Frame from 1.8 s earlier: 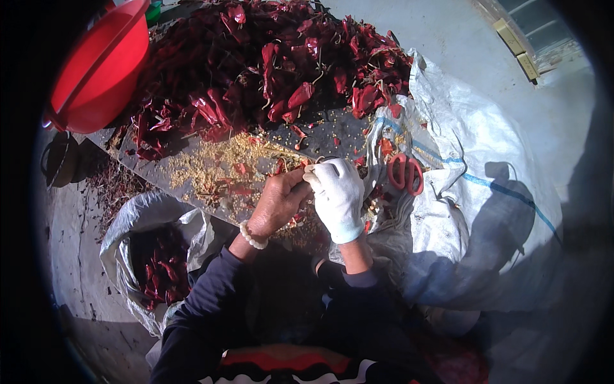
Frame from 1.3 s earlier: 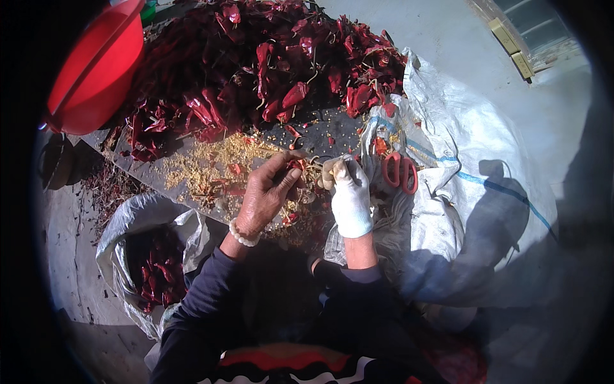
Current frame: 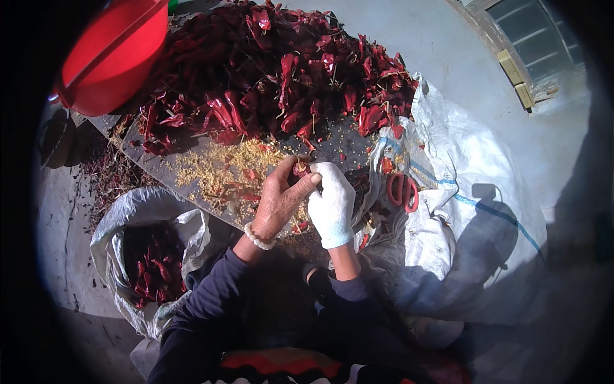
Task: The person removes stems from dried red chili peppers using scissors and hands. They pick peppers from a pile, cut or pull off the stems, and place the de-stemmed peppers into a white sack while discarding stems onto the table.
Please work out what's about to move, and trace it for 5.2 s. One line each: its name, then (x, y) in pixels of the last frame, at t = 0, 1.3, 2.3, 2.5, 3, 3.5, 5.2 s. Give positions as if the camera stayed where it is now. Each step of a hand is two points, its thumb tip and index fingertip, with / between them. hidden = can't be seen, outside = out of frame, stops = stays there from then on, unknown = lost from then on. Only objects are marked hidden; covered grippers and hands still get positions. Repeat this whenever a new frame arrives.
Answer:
bunch of dried red chili peppers: (300, 171) (259, 158) (301, 178) (297, 178) (298, 189) (282, 168) (303, 191)
left hand: (318, 173)/(313, 162) (240, 135)/(247, 140) (321, 182)/(316, 176) (314, 181)/(309, 181) (308, 199)/(303, 195) (290, 159)/(288, 162) (321, 198)/(313, 189)
right hand: (312, 177)/(315, 167) (313, 145)/(311, 137) (316, 191)/(318, 182) (324, 181)/(329, 170) (313, 182)/(315, 182) (312, 223)/(304, 216) (315, 182)/(318, 178)

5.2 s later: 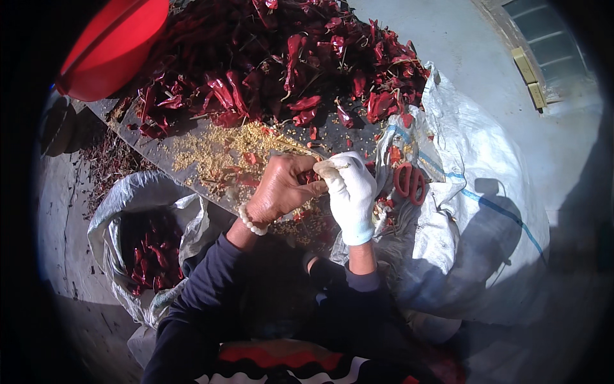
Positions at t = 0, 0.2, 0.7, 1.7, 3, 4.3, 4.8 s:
bunch of dried red chili peppers: (307, 178) (311, 184) (280, 156) (302, 165) (275, 162) (312, 184) (272, 154)
left hand: (326, 186)/(317, 176) (322, 194)/(318, 183) (271, 125)/(288, 131) (317, 171)/(312, 167) (298, 157)/(295, 165) (304, 191)/(308, 180) (276, 139)/(273, 144)
right hand: (320, 169)/(324, 165) (337, 158)/(325, 166) (337, 149)/(340, 143) (326, 168)/(331, 151) (312, 119)/(317, 113) (337, 156)/(329, 160) (364, 114)/(373, 100)

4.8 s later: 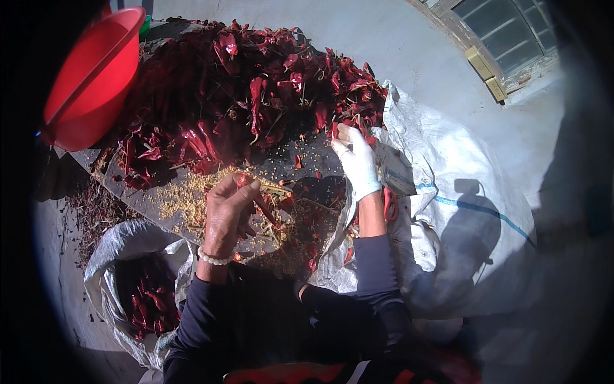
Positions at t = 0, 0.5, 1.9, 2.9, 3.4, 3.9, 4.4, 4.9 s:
bunch of dried red chili peppers: (253, 197) (255, 198) (312, 226) (259, 207) (280, 219) (285, 214) (293, 233) (283, 220)
left hand: (255, 183)/(253, 187) (258, 182)/(260, 190) (323, 210)/(321, 189) (256, 187)/(261, 179) (287, 196)/(290, 189) (299, 194)/(296, 197) (302, 215)/(305, 209) (291, 221)/(285, 219)
right hand: (333, 146)/(341, 131) (307, 133)/(320, 114) (328, 186)/(318, 165) (306, 258)/(299, 235) (311, 182)/(320, 176) (303, 208)/(303, 201) (289, 214)/(295, 201) (297, 196)/(303, 198)

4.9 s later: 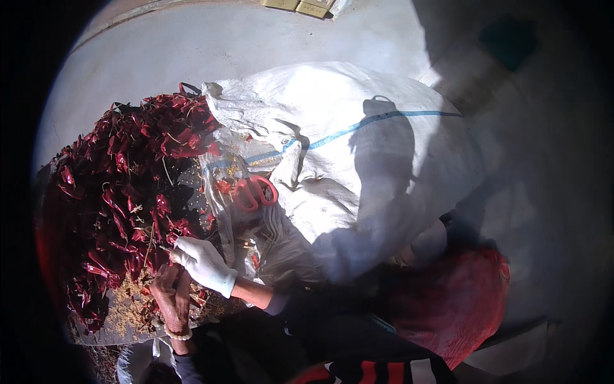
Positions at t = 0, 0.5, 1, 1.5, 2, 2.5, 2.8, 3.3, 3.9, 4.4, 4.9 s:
bunch of dried red chili peppers: (178, 278) (161, 284) (162, 289) (182, 289) (178, 280) (150, 295) (174, 289) (179, 278) (192, 278) (161, 286) (164, 285)
broad dried red chili pepper: hidden hidden (204, 245) (205, 230) (178, 274) hidden hidden hidden hidden hidden hidden
wrinkled dried red chili pepper: hidden hidden hidden hidden hidden (186, 240) (176, 236) (170, 265) hidden hidden hidden
stubby glossy red chili pepper: hidden hidden hidden hidden hidden hidden hidden (175, 231) (175, 231) (175, 231) (194, 220)
left hand: (184, 274)/(180, 277) (151, 264)/(155, 268) (143, 263)/(143, 255) (174, 258)/(176, 263) (167, 263)/(167, 262) (136, 273)/(134, 272) (164, 259)/(165, 261) (179, 259)/(183, 263) (198, 276)/(191, 275) (154, 272)/(154, 274) (153, 265)/(154, 259)
right hand: (172, 253)/(179, 250) (218, 202)/(209, 213) (208, 251)/(204, 240) (200, 225)/(198, 225) (189, 254)/(178, 236) (195, 246)/(190, 231) (191, 244)/(180, 226) (184, 253)/(181, 249) (193, 256)/(193, 257) (205, 221)/(202, 233) (201, 219)/(200, 206)

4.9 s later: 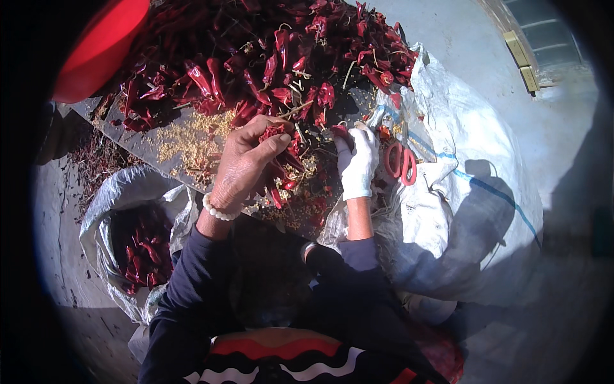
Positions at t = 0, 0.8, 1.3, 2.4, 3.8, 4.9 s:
bunch of dried red chili peppers: (276, 161) (309, 176) (306, 186) (246, 144) (296, 188) (291, 179)
stubby glossy red chili pepper: (341, 133) (310, 157) hidden hidden hidden hidden
left hand: (287, 135)/(290, 131) (323, 166)/(324, 156) (319, 181)/(320, 174) (243, 132)/(252, 118) (309, 156)/(316, 155) (304, 171)/(304, 160)
right hand: (342, 138)/(353, 129) (313, 164)/(330, 140) (321, 155)/(321, 155) (317, 143)/(321, 139) (318, 149)/(319, 141) (309, 153)/(311, 151)

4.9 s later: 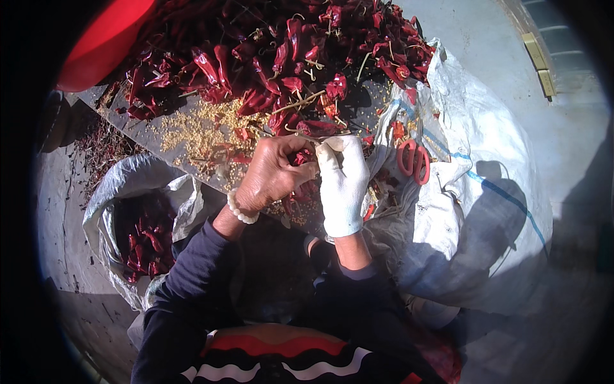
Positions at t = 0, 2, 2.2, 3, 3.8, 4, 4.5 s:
bunch of dried red chili peppers: (300, 173) (267, 153) (290, 170) (301, 175) (303, 170) (304, 170) (310, 185)
crinkled dark red chili pepper: (317, 128) (343, 123) (355, 117) (352, 127) (299, 151) hidden hidden
left hand: (314, 165)/(314, 153) (267, 128)/(277, 118) (299, 145)/(308, 140) (316, 153)/(320, 150) (312, 161)/(315, 154) (315, 172)/(314, 167) (314, 189)/(309, 181)
right hand: (321, 146)/(322, 143) (353, 127)/(359, 117) (360, 127)/(365, 119) (359, 136)/(369, 132) (317, 150)/(328, 134) (322, 150)/(326, 149) (331, 152)/(322, 156)

